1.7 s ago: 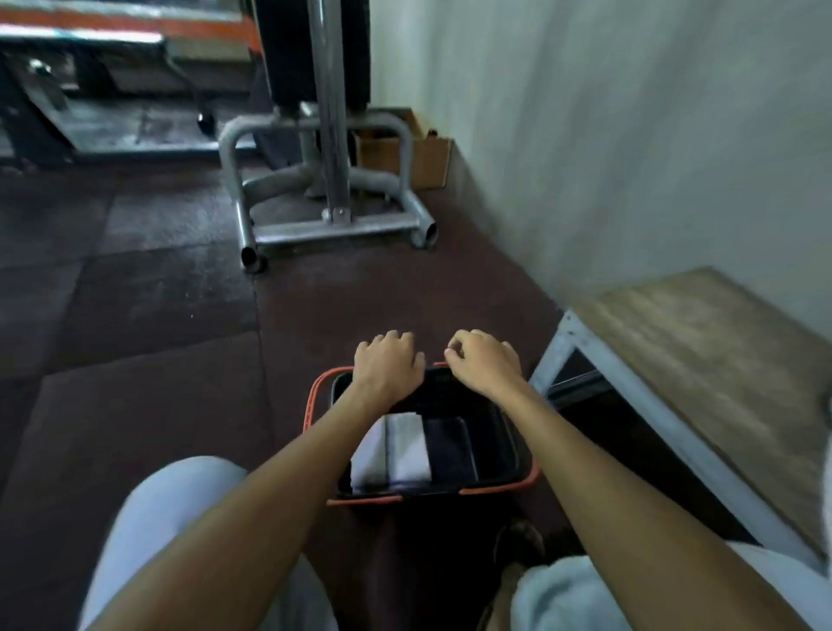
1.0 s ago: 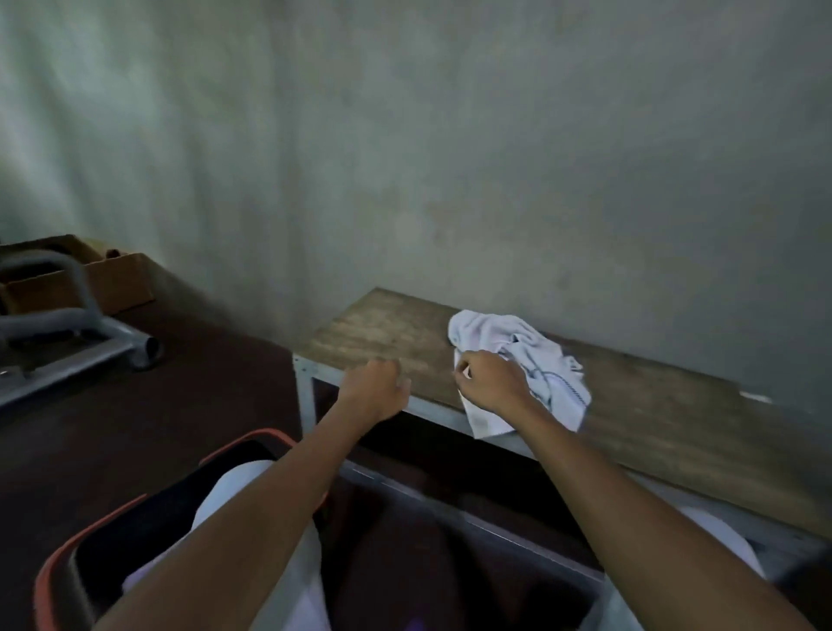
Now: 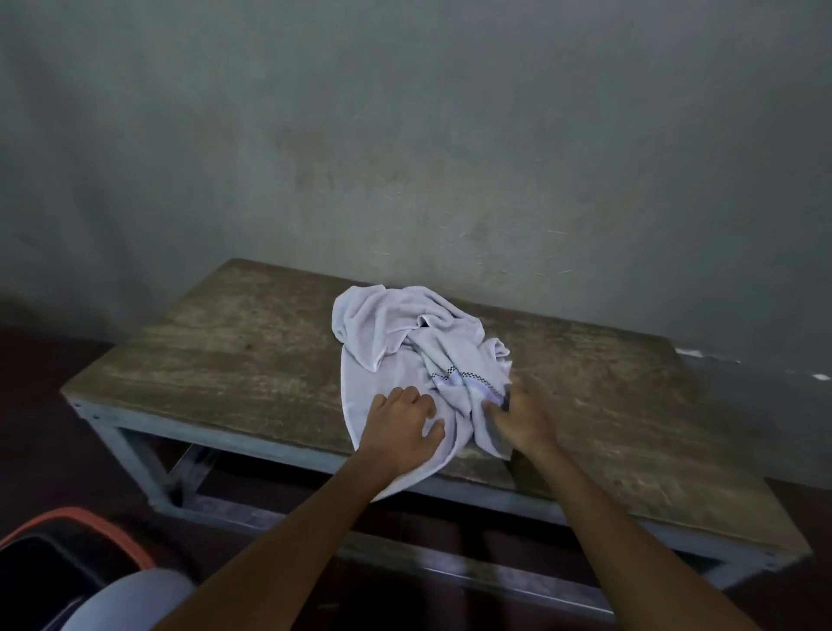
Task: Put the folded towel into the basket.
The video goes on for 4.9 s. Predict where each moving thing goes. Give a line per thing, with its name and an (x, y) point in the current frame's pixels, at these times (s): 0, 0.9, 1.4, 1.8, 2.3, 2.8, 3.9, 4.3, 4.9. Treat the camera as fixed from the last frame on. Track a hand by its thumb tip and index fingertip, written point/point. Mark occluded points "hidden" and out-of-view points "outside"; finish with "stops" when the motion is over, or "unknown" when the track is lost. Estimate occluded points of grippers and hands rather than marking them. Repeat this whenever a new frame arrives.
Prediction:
white towel with checkered and lavender stripe: (397, 319) (391, 314) (378, 301) (366, 293) (352, 323) (430, 297) (447, 245) (547, 324) (476, 300)
left hand: (442, 419)/(427, 416) (375, 351)/(372, 348) (354, 276)/(353, 280) (363, 195)/(359, 199) (330, 219)/(332, 214) (436, 211)/(412, 189) (349, 72)/(353, 76) (579, 94)/(555, 84) (525, 22)/(509, 49)
right hand: (486, 403)/(497, 401) (402, 340)/(405, 338) (406, 297)/(406, 291) (388, 207)/(392, 202) (429, 258)/(436, 257) (468, 163)/(469, 175) (607, 46)/(660, 55) (602, 57)/(616, 35) (567, 114)/(568, 118)

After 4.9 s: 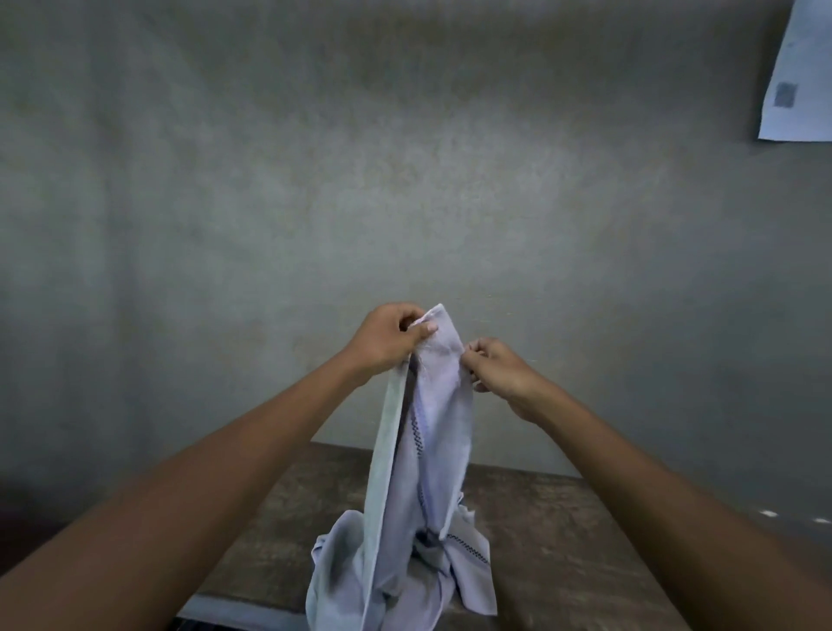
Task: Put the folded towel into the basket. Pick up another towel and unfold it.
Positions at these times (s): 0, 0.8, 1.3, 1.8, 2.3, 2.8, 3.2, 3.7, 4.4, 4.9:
white towel with checkered and lavender stripe: (419, 462) (419, 361) (474, 291) (481, 312) (503, 289) (493, 511) (473, 572) (466, 550) (465, 552) (478, 436)
left hand: (430, 323)/(425, 332) (348, 181)/(345, 186) (330, 58)/(322, 52) (381, 204)/(376, 202) (385, 146)/(387, 149) (374, 479)/(368, 471) (387, 510)/(385, 513) (403, 470)/(400, 474) (415, 461)/(414, 462) (406, 353)/(405, 356)
right hand: (460, 355)/(459, 359) (539, 232)/(563, 238) (622, 59)/(625, 71) (598, 197)/(595, 208) (648, 132)/(644, 145) (618, 483)/(631, 486) (569, 545)/(575, 549) (523, 490)/(526, 493) (528, 494)/(530, 493) (565, 375)/(569, 374)

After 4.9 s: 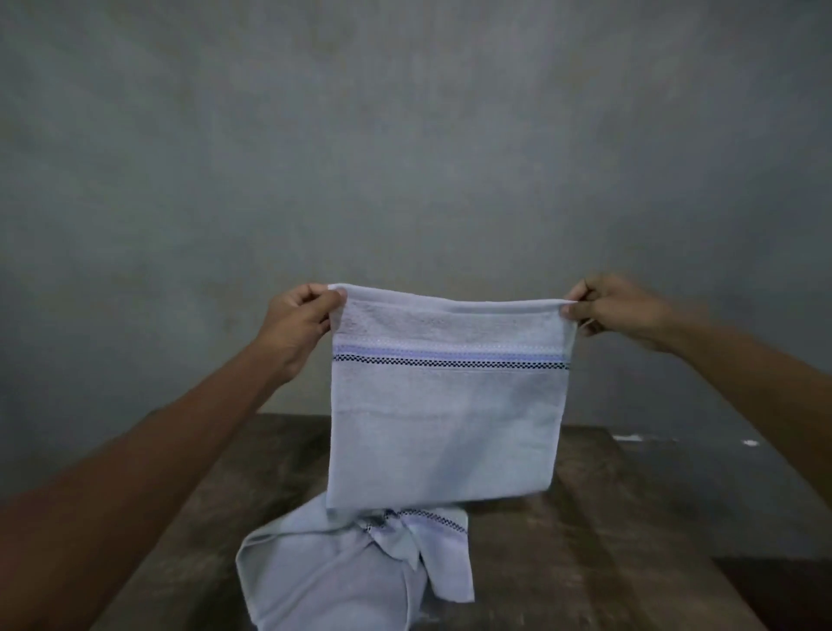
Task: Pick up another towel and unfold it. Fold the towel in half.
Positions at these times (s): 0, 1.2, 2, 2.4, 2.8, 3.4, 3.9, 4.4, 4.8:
white towel with checkered and lavender stripe: (449, 401) (508, 467) (567, 450) (588, 392) (606, 612) (575, 576) (575, 560) (596, 471) (591, 556)
left hand: (341, 294)/(339, 297) (305, 323)/(313, 320) (432, 342)/(434, 341) (455, 340)/(458, 336) (482, 583)/(486, 582) (468, 506)/(471, 514) (474, 476)/(474, 470) (480, 469)/(489, 458) (481, 594)/(491, 583)
right hand: (562, 311)/(568, 309) (704, 332)/(708, 320) (712, 340)/(716, 332) (762, 355)/(739, 343) (795, 595)/(784, 605) (664, 530)/(651, 532) (694, 524)/(693, 527) (732, 489)/(720, 480) outside

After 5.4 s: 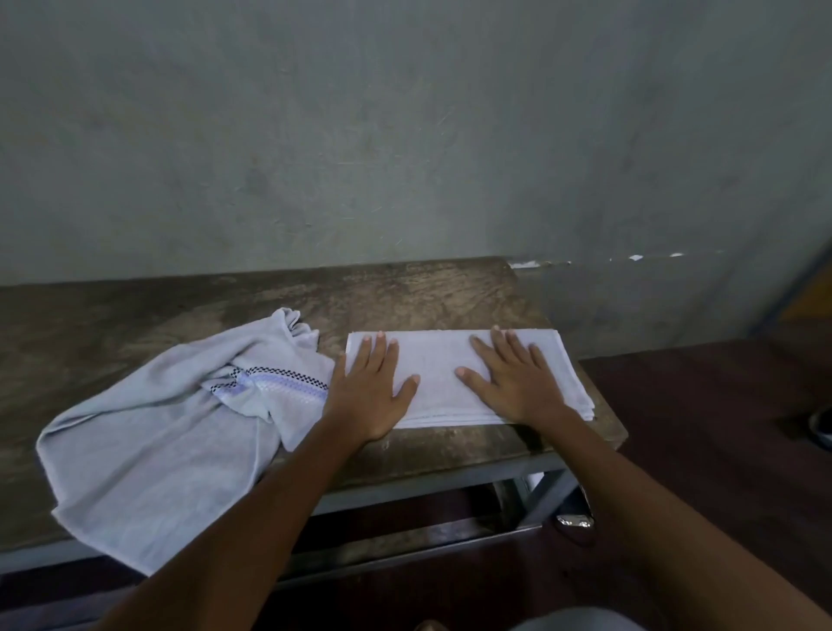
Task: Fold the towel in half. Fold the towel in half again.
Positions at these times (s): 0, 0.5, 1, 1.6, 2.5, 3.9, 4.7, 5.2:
white towel with checkered and lavender stripe: (462, 377) (456, 380) (450, 387) (429, 378) (498, 361) (477, 395) (480, 364) (481, 366)
left hand: (412, 375)/(391, 338) (378, 404)/(357, 373) (354, 409)/(329, 415) (337, 391)/(329, 398) (478, 367)/(472, 350) (460, 369)/(455, 339) (434, 373)/(430, 373) (446, 384)/(442, 400)
right hand: (464, 370)/(475, 334) (538, 373)/(561, 352) (404, 333)/(397, 336) (372, 317)/(369, 310) (509, 293)/(506, 286) (502, 370)/(514, 341) (518, 357)/(522, 343) (455, 355)/(462, 328)

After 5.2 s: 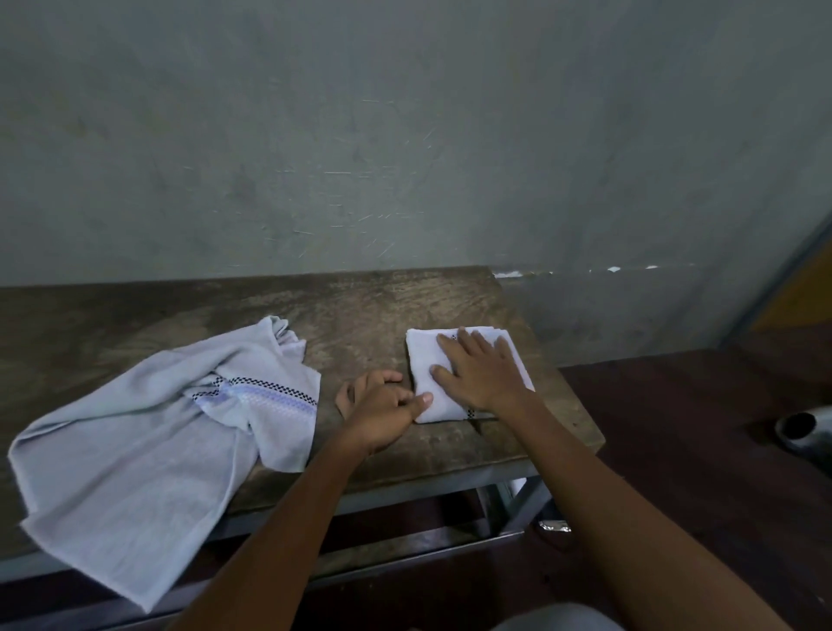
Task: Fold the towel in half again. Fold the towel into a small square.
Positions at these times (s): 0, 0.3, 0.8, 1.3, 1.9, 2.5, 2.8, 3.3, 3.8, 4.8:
left hand: (431, 391)/(426, 407) (432, 397)/(418, 416) (463, 358)/(470, 347) (496, 354)/(489, 329) (502, 356)/(489, 332) (503, 357)/(488, 333) (504, 359)/(489, 333) (505, 358)/(490, 330) (505, 357)/(489, 328) (469, 344)/(459, 319)
right hand: (440, 363)/(447, 336) (434, 359)/(440, 329) (535, 379)/(533, 389) (508, 401)/(514, 388) (508, 399)/(511, 384) (496, 397)/(503, 398) (500, 405)/(512, 421) (503, 414)/(506, 412) (497, 406)/(502, 412) (537, 362)/(544, 360)

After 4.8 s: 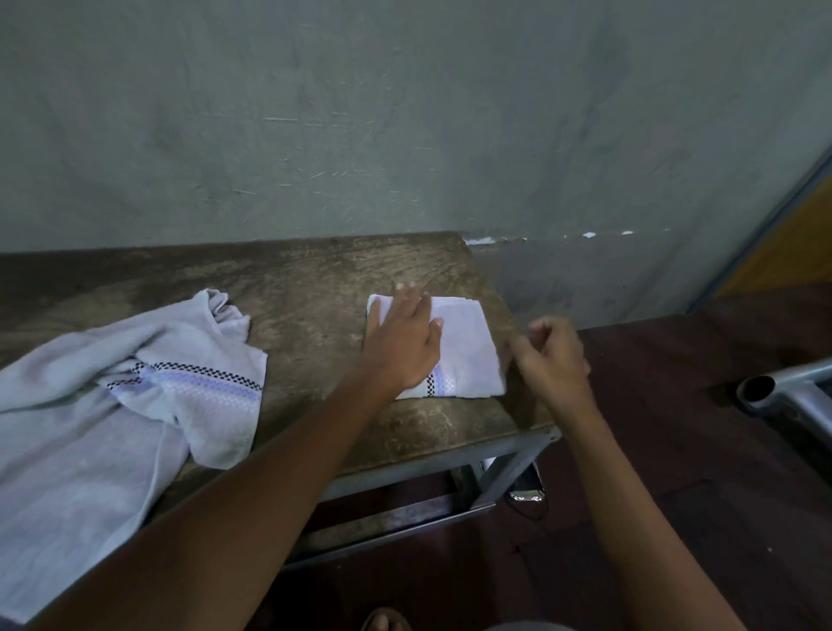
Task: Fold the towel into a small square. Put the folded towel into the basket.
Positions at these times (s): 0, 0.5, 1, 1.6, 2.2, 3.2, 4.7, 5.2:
white towel with checkered and lavender stripe: (435, 346) (428, 343) (425, 365) outside hidden outside hidden hidden
left hand: (434, 317)/(424, 290) (391, 323)/(374, 294) (387, 333)/(367, 304) outside unknown
right hand: (507, 336)/(514, 334) (453, 310)/(468, 304) (461, 342)/(459, 343) outside unknown

